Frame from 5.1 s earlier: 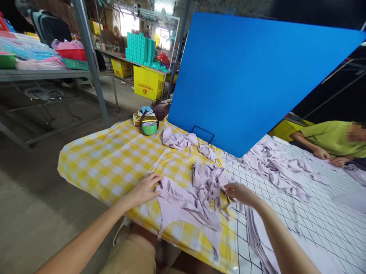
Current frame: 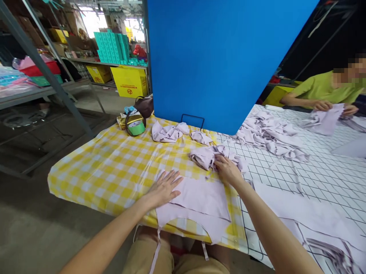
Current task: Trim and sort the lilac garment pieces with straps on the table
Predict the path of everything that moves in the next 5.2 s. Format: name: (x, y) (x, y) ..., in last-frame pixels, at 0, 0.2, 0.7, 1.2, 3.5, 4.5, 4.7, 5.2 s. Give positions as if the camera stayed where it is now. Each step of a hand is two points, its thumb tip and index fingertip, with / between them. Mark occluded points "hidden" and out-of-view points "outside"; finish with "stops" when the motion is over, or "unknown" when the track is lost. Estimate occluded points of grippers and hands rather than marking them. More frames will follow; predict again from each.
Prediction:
lilac camisole with straps: (194, 202) (195, 202) (193, 202) (194, 204) (186, 200) stops
left hand: (179, 193)/(183, 179) (179, 193)/(184, 180) (177, 191)/(183, 180) (187, 200)/(192, 185) (213, 227)/(213, 203) (218, 242)/(214, 250) (211, 234)/(206, 239) (208, 220)/(208, 222)
right hand: (220, 165)/(212, 163) (220, 171)/(208, 168) (220, 179)/(216, 167) (223, 206)/(221, 190) unknown

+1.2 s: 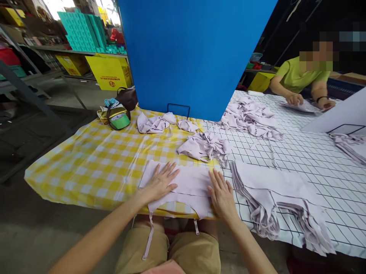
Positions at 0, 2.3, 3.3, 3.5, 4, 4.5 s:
lilac camisole with straps: (183, 188) (175, 185) (174, 184) (175, 185) (175, 183) (176, 182)
left hand: (176, 185)/(180, 171) (201, 205)/(200, 184) (203, 215)/(200, 223) (197, 211)/(193, 215) (195, 199)/(195, 202) (193, 192)/(192, 193)

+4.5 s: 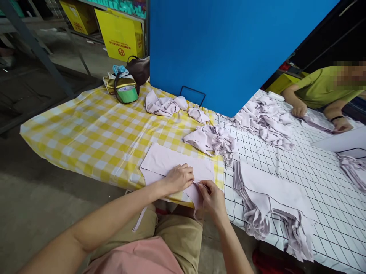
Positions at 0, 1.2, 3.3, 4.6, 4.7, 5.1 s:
left hand: (192, 182)/(191, 182) (192, 181)/(192, 183) (159, 180)/(165, 164) (166, 184)/(163, 195) (166, 187)/(162, 197) (163, 191)/(156, 194)

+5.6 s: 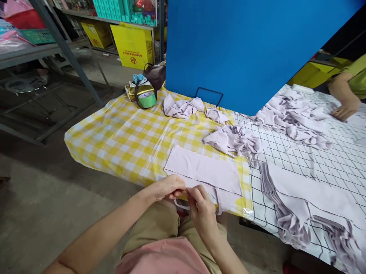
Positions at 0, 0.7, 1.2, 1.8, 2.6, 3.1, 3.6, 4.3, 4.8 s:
lilac camisole with straps: (203, 174) (204, 171) (205, 170) (205, 171) (204, 171) (205, 172) (203, 172) (208, 173) (232, 152)
left hand: (188, 189)/(181, 193) (187, 173)/(188, 174) (190, 171)/(189, 173) (188, 171)/(187, 174) (187, 172)/(186, 173) (182, 180)/(187, 175) (171, 156)/(171, 154) (178, 153)/(178, 145) (188, 132)/(181, 131)
right hand: (190, 193)/(184, 193) (195, 172)/(193, 176) (198, 173)/(192, 175) (196, 170)/(191, 174) (194, 170)/(189, 171) (190, 200)/(193, 195) (221, 197)/(219, 190) (233, 168)/(236, 170) (265, 156)/(260, 156)

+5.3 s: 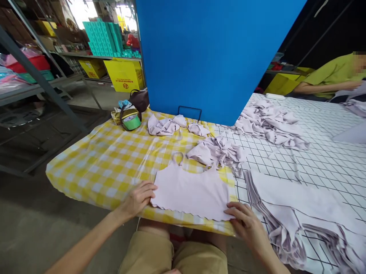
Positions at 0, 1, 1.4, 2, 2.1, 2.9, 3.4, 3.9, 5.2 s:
lilac camisole with straps: (192, 193) (292, 245) outside (297, 202) (295, 202) (299, 197) stops
lilac camisole with straps: (203, 153) (203, 153) (203, 153) (203, 153) (203, 153) (208, 153) (183, 152) (164, 159) (179, 184)
left hand: (150, 192)/(155, 197) (206, 195)/(206, 201) (270, 192)/(258, 193) (250, 177)/(256, 172) (249, 178)/(257, 176) (197, 155)/(199, 154) (184, 138)/(182, 145) (155, 139)/(162, 141) (150, 167)/(149, 169)
right hand: (231, 214)/(225, 213) outside unknown

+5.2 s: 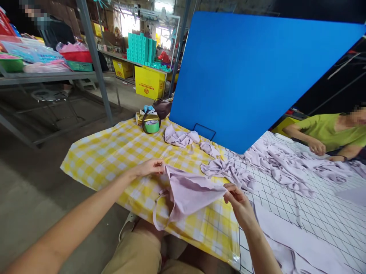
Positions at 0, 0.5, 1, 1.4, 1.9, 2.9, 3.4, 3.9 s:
lilac camisole with straps: (189, 194) (182, 201) (182, 198) (183, 198) (191, 202) (294, 252) outside (206, 233)
left hand: (166, 171)/(163, 173) (174, 183)/(177, 179) (177, 165)/(176, 168) (182, 184)/(181, 183) (202, 185)/(200, 189) (198, 213)/(186, 213) unknown
right hand: (224, 191)/(223, 195) (195, 195)/(190, 197) (195, 194)/(192, 190) (197, 190)/(197, 192) (212, 189)/(211, 179) unknown

